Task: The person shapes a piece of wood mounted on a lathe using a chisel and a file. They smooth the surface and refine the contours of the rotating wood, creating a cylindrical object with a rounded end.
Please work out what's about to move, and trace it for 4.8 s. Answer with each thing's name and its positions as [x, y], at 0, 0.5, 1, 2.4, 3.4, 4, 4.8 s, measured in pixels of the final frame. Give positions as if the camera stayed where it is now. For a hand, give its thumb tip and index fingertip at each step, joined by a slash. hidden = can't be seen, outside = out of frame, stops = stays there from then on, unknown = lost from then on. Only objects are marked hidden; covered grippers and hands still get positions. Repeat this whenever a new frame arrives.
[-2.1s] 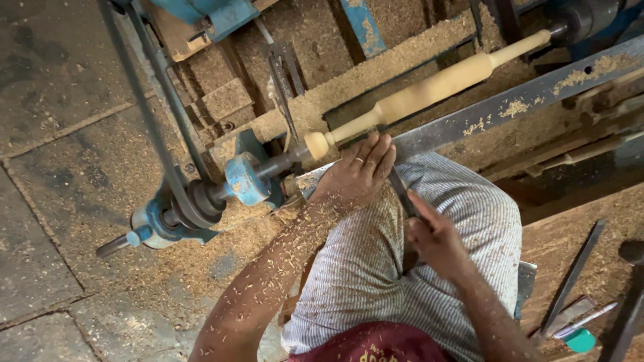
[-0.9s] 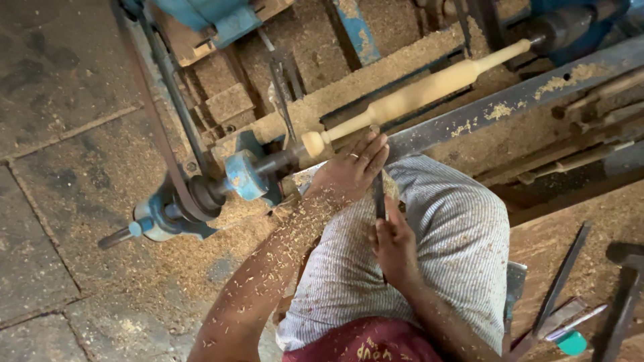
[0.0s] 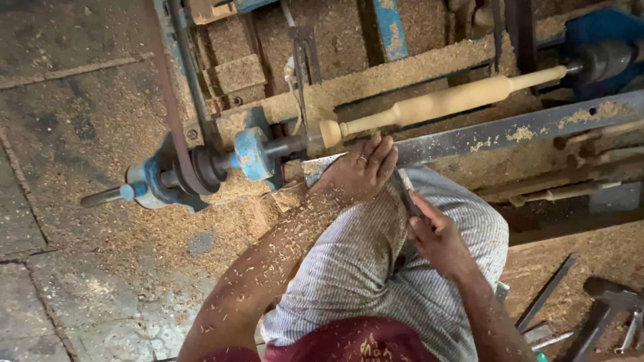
dark steel turning chisel: [410, 201] [398, 206] [389, 204] [421, 201] [412, 202] stops
left hand: [378, 175]/[388, 149] [378, 172]/[389, 149] [383, 174]/[399, 148] [384, 174]/[393, 156] [394, 169]/[412, 152] [387, 173]/[408, 155] [386, 175]/[410, 155]
right hand: [413, 223]/[410, 193] [400, 225]/[399, 196] [388, 224]/[393, 196] [424, 215]/[416, 188] [417, 219]/[415, 194] stops

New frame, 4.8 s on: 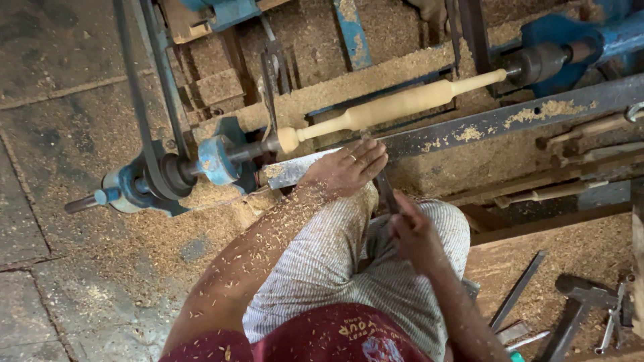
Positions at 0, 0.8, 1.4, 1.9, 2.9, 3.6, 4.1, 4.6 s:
left hand: [362, 175]/[384, 154] [365, 167]/[383, 150] [372, 172]/[384, 152] [369, 168]/[390, 147] [372, 166]/[382, 141] [336, 117]/[333, 103] [360, 173]/[379, 152] [362, 171]/[376, 151]

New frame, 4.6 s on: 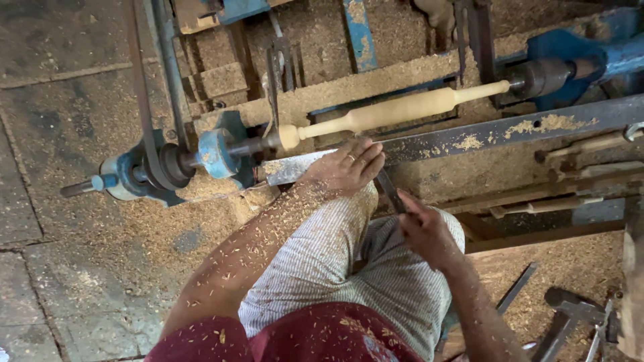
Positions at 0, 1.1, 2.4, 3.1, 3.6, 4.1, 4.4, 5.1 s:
dark steel turning chisel: [397, 203] [384, 201] [394, 201] [408, 198] [401, 198] [413, 199] stops
left hand: [364, 173]/[379, 154] [368, 171]/[396, 151] [377, 167]/[400, 146] [384, 166]/[400, 145] [387, 166]/[409, 145] [383, 162]/[403, 144] [391, 163]/[407, 142] [393, 163]/[411, 142]
right hand: [402, 220]/[398, 191] [383, 217]/[389, 191] [391, 216]/[394, 193] [411, 213]/[408, 190] [400, 215]/[402, 191] [420, 214]/[417, 190] stops

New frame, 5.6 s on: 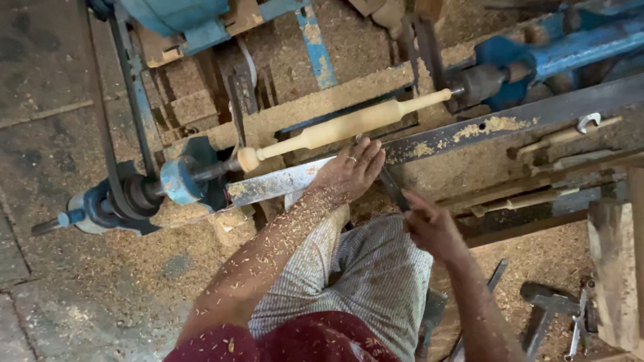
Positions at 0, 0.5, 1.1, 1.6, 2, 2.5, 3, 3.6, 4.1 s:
dark steel turning chisel: [401, 202] [388, 204] [401, 205] [385, 206] [397, 205] [395, 204] [396, 203] [385, 204] [404, 205]
right hand: [409, 215]/[402, 192] [388, 220]/[393, 199] [410, 218]/[404, 194] [384, 222]/[387, 199] [401, 221]/[397, 195] [399, 218]/[398, 197] [401, 220]/[399, 194] [386, 221]/[388, 199] [412, 219]/[409, 194]

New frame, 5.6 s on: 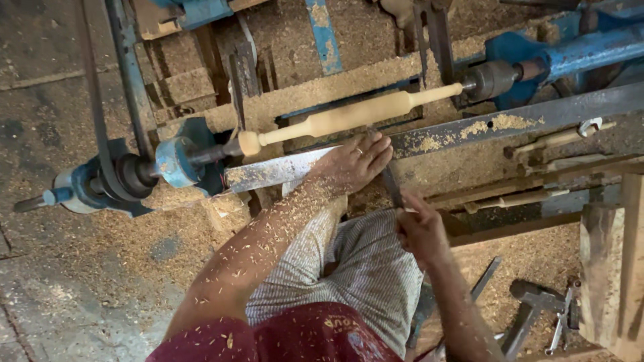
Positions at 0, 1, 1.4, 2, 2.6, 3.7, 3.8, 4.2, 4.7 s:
dark steel turning chisel: [396, 199] [406, 193] [398, 194] [394, 194] [395, 189] [403, 184] [401, 185] [394, 189] [381, 198]
left hand: [371, 171]/[387, 151] [367, 168]/[386, 148] [367, 167]/[389, 147] [371, 169]/[385, 146] [370, 167]/[381, 146] [372, 165]/[379, 145] [370, 164]/[380, 144] [369, 165]/[387, 143] [355, 171]/[375, 148]
right hand: [398, 214]/[397, 192] [401, 213]/[398, 188] [387, 212]/[391, 189] [391, 213]/[392, 191] [396, 212]/[393, 191] [404, 211]/[402, 186] [401, 211]/[397, 188] [387, 211]/[390, 191] [379, 213]/[382, 192]

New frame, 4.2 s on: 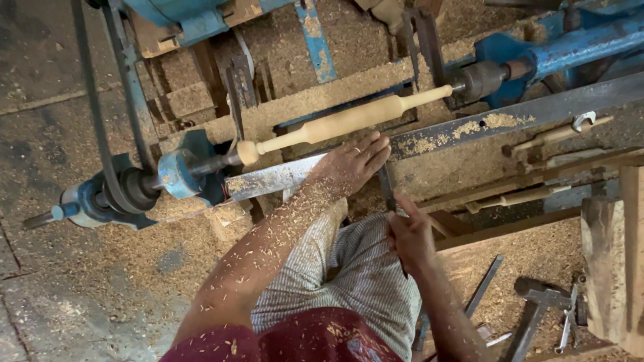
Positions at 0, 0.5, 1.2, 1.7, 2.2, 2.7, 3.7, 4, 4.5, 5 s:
dark steel turning chisel: [389, 200] [381, 203] [375, 205] [374, 206] [431, 281] [463, 324] [485, 290] stops
reddish sandpaper strip: [483, 332] [483, 332] [483, 332] [483, 332] [483, 332] [483, 332] outside outside outside [491, 95]
left hand: [370, 168]/[387, 146] [357, 175]/[376, 151] [347, 175]/[370, 151] [349, 174]/[366, 154] [340, 136]/[329, 144] [349, 87]/[325, 97] [250, 219]/[245, 211] [322, 240]/[312, 234] [451, 293]/[465, 277] [457, 158]/[446, 89]
right hand: [390, 214]/[392, 194] [382, 217]/[384, 195] [378, 219]/[379, 198] [377, 220]/[377, 197] [422, 285]/[430, 270] [435, 327]/[454, 322] [434, 324]/[440, 326] [453, 354]/[455, 343] [474, 318]/[475, 291] [415, 175]/[412, 170]

